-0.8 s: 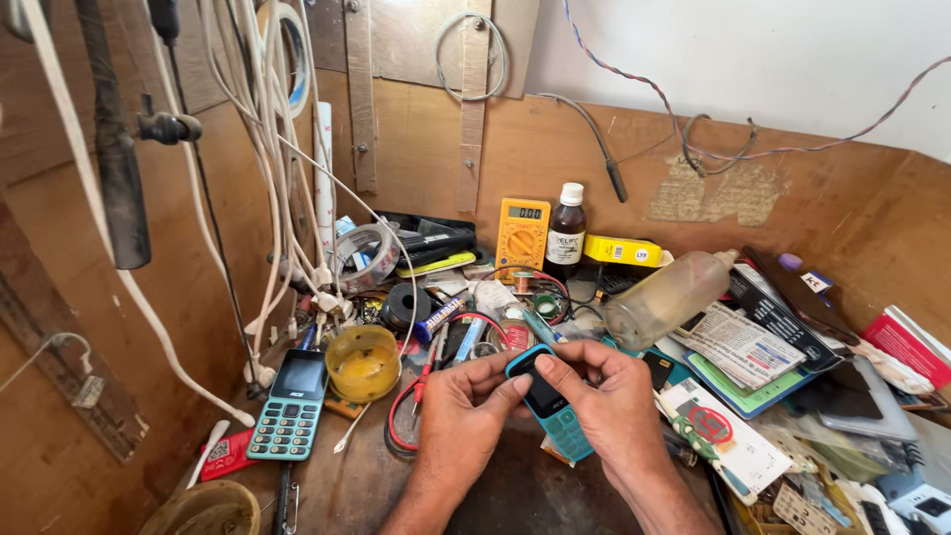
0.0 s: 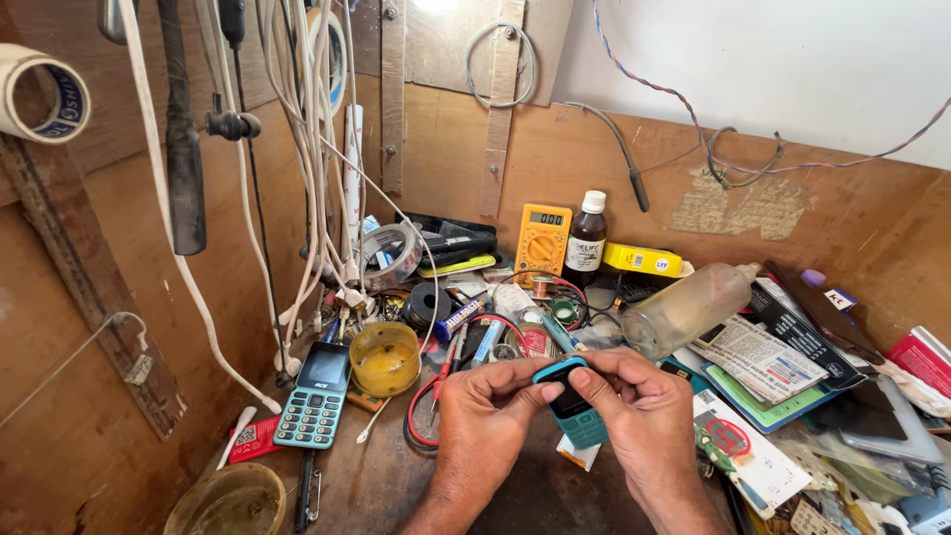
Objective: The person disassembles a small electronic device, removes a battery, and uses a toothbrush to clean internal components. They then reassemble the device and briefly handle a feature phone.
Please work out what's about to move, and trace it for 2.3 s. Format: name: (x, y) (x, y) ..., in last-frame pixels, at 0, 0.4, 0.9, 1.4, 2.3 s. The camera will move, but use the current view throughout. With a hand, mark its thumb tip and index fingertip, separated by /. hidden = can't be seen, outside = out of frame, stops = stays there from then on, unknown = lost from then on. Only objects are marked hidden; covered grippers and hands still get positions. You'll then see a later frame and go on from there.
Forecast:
teal feature phone with teal keypad: (574, 403) (571, 403) (543, 374) (525, 366) (557, 387)
left hand: (556, 387)/(556, 363) (555, 389)/(553, 362) (507, 352)/(508, 339) (487, 344)/(486, 332) (531, 389)/(537, 365)
right hand: (573, 375)/(572, 357) (573, 374)/(572, 357) (581, 380)/(573, 376) (545, 417)/(553, 373) (570, 392)/(569, 370)

